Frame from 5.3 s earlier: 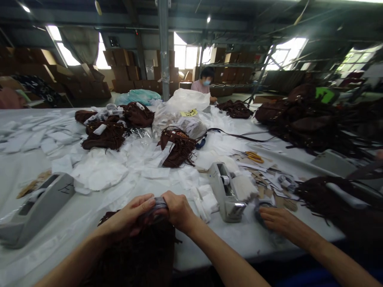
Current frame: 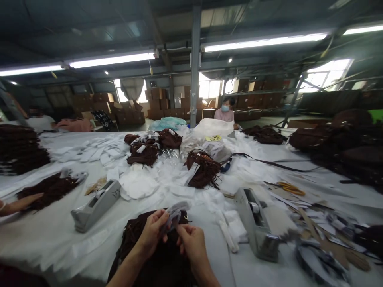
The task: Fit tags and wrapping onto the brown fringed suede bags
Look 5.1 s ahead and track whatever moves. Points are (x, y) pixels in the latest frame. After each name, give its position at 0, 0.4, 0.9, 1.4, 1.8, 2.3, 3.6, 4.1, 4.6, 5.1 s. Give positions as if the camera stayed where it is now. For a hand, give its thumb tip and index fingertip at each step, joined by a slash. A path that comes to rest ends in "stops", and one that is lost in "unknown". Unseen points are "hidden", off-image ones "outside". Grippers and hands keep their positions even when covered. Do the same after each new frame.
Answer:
coiled strap in translucent wrapping: (173, 217) (172, 222) (174, 226) (173, 223) (175, 222) (174, 219) (168, 233) (168, 231) (170, 231) (172, 231)
narrow cardboard strip: (250, 209) (215, 215) (169, 221) (167, 215) (168, 214) (166, 212) (168, 221) stops
left hand: (169, 212)/(168, 218) (168, 222)/(169, 225) (170, 229)/(167, 215) (169, 225)/(163, 208) (171, 228)/(172, 225) (170, 218)/(170, 222) (170, 224)/(168, 231) (172, 218)/(170, 229) (172, 219)/(166, 230) (172, 238)/(166, 237)
right hand: (176, 221)/(174, 232) (171, 229)/(170, 237) (171, 232)/(171, 230) (172, 227)/(170, 226) (178, 220)/(174, 224) (170, 226)/(170, 224) (175, 234)/(169, 224) (176, 230)/(168, 219) (176, 232)/(171, 228) (175, 234)/(171, 219)

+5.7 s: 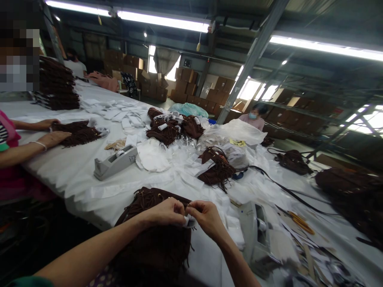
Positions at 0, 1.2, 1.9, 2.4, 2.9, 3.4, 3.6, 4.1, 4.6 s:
piece of clear tape: hidden hidden hidden (280, 270) (276, 270) (270, 272) (272, 270) (267, 265) (258, 277)
left hand: (184, 221)/(181, 220) (186, 212)/(181, 215) (184, 215)/(177, 218) (184, 216)/(179, 217) (184, 216)/(180, 218) (184, 216)/(179, 218) (184, 215)/(179, 217) (184, 218)/(179, 219) (188, 226)/(185, 223)
right hand: (188, 209)/(186, 211) (219, 233)/(219, 216) (278, 254)/(275, 258) (282, 281)/(276, 279) (282, 282)/(277, 282) (273, 276)/(269, 278) (269, 272)/(269, 275) (271, 270)/(265, 278) (255, 283)/(252, 286)

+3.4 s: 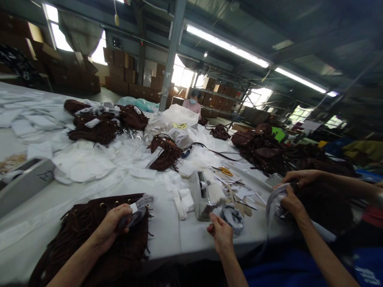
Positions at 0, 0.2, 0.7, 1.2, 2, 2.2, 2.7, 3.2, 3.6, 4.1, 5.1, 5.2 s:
coiled strap in translucent wrapping: (136, 213) (141, 210) (138, 212) (149, 207) (145, 210) (145, 210) (145, 209) (144, 209) (144, 209) (144, 208) (133, 209) (135, 208)
narrow cardboard strip: (133, 208) (137, 206) (135, 209) (145, 210) (143, 216) (144, 215) (144, 213) (143, 206) (143, 207) (145, 212) hidden hidden
piece of clear tape: (211, 211) (212, 209) (209, 208) (202, 219) (144, 218) (146, 216) (149, 214) hidden hidden hidden (142, 209) (144, 209)
left hand: (136, 208)/(132, 211) (135, 207)/(132, 210) (136, 209)/(132, 213) (140, 214)/(138, 214) (144, 221)/(144, 221) (146, 217)/(144, 219) (144, 203)/(138, 213) (142, 199)/(141, 207) (143, 198)/(139, 208) (149, 213)/(138, 190) (132, 214)/(131, 195) (132, 213)/(130, 194)
right hand: (212, 213)/(211, 215) (210, 211)/(212, 213) (211, 209)/(210, 216) (200, 224)/(200, 227) (145, 216)/(150, 230) (144, 215)/(152, 229) (148, 218)/(154, 209) (144, 211)/(150, 216) (147, 209)/(150, 212) (146, 202)/(148, 189) (151, 215)/(147, 222) (155, 212)/(150, 213)

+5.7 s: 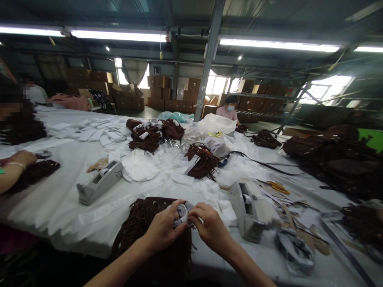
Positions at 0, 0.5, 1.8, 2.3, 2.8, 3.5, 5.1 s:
coiled strap in translucent wrapping: (181, 215) (188, 213) (192, 188) stops
brown fringed suede bag: (153, 239) (153, 239) (153, 239) (162, 229) (157, 222) (159, 222) (163, 225)
left hand: (185, 221)/(185, 200) (186, 202)/(181, 198) (135, 202)/(129, 202) (135, 197)/(136, 198) (137, 201)/(138, 192) (100, 179)/(107, 180) (179, 225)/(179, 225)
right hand: (192, 214)/(189, 219) (193, 215)/(187, 210) (196, 174)/(197, 171) unknown

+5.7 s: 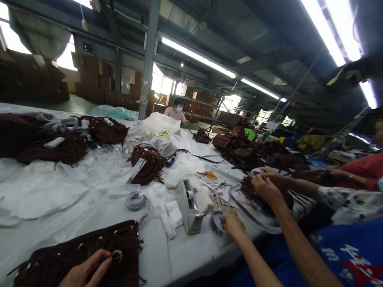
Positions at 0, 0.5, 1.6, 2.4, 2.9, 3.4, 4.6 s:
brown fringed suede bag: (81, 259) (83, 268) (87, 262) (75, 267) outside outside outside
small white wrapping sheet: hidden hidden (162, 192) (109, 245) (110, 247) (111, 240) (111, 237)
left hand: (110, 260)/(114, 259) (113, 252)/(114, 259) (108, 250)/(111, 256) (100, 252)/(100, 260) (91, 250)/(86, 268) (86, 246)/(84, 261) (91, 249)/(79, 268)
right hand: (226, 224)/(224, 226) (225, 215)/(224, 219) (158, 189)/(162, 192) (107, 246)/(103, 246) (106, 246)/(102, 259) (119, 229)/(114, 234) (121, 226)/(116, 230)

